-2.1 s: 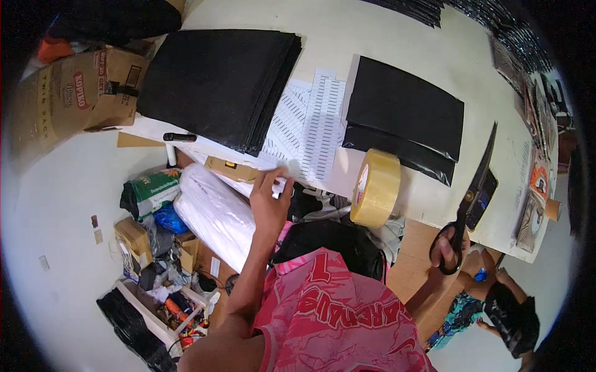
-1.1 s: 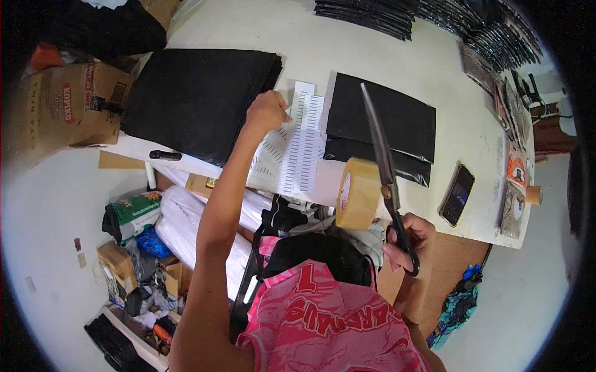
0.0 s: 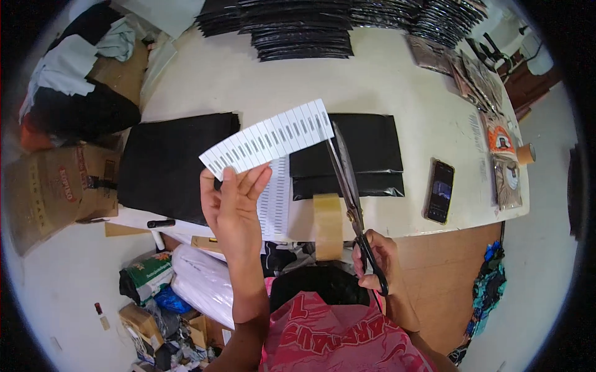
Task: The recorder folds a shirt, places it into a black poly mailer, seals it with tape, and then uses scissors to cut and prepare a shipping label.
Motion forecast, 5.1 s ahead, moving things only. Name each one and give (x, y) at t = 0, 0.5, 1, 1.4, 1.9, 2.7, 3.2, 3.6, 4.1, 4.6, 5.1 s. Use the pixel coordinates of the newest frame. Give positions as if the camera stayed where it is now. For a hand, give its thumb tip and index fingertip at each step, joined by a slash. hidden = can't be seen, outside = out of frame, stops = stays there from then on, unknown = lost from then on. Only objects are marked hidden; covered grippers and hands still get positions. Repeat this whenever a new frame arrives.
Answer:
white strip of printed labels: (268, 139) (288, 155) (290, 159) (293, 161) (292, 162) stops
left hand: (223, 170)/(225, 159) (245, 184)/(244, 173) (248, 189)/(248, 176) (252, 190)/(252, 176) (250, 191)/(249, 177) (246, 193)/(245, 175) (244, 192)/(242, 175) (246, 193)/(243, 175) (246, 194)/(244, 176) stops

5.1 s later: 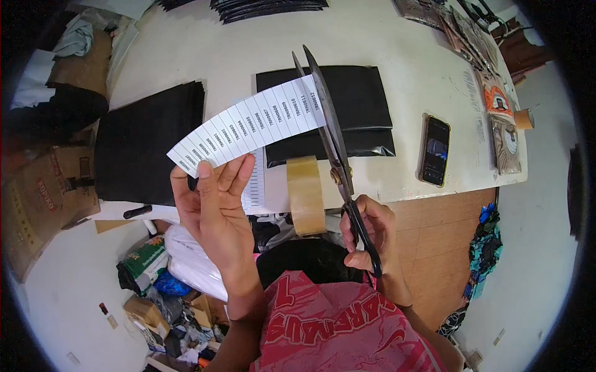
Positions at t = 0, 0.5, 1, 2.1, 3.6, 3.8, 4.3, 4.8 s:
large black-handled scissors: (341, 174) (341, 173) (342, 171) (344, 161) (374, 178) (375, 186) (368, 191) (392, 222)
white strip of printed labels: (246, 124) (246, 123) (247, 121) (262, 109) (216, 147) stops
left hand: (201, 171)/(199, 152) (200, 170)/(197, 152) (201, 168)/(199, 149) (219, 144)/(219, 130) (263, 210)/(256, 199) (300, 226)/(279, 208) (305, 226)/(289, 206) (306, 243)/(299, 228)
right hand: (338, 264)/(351, 226) (338, 263)/(353, 225) (337, 261)/(354, 225) (337, 234)/(355, 215) (382, 222)/(376, 223) (384, 233)/(377, 230) (381, 238)/(372, 235) (411, 268)/(408, 255)

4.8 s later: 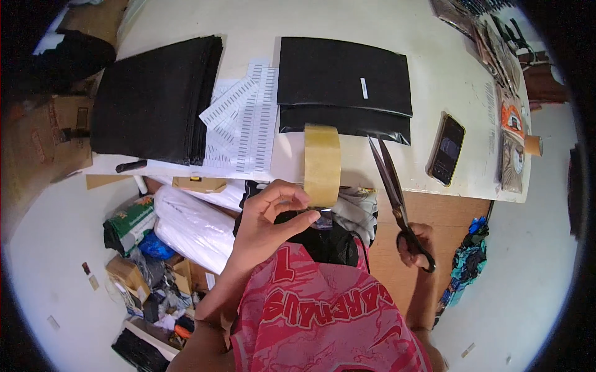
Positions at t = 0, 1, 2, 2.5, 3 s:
large black-handled scissors: (399, 211) (399, 198) (391, 198) (389, 200) (465, 150)
piece of clear tape: (319, 217) (322, 206) (321, 206) (318, 216) (308, 211)
right hand: (412, 261)/(408, 248) (451, 235)/(441, 210) (425, 231)/(436, 208) (420, 236)/(432, 217) (462, 195)/(469, 198)

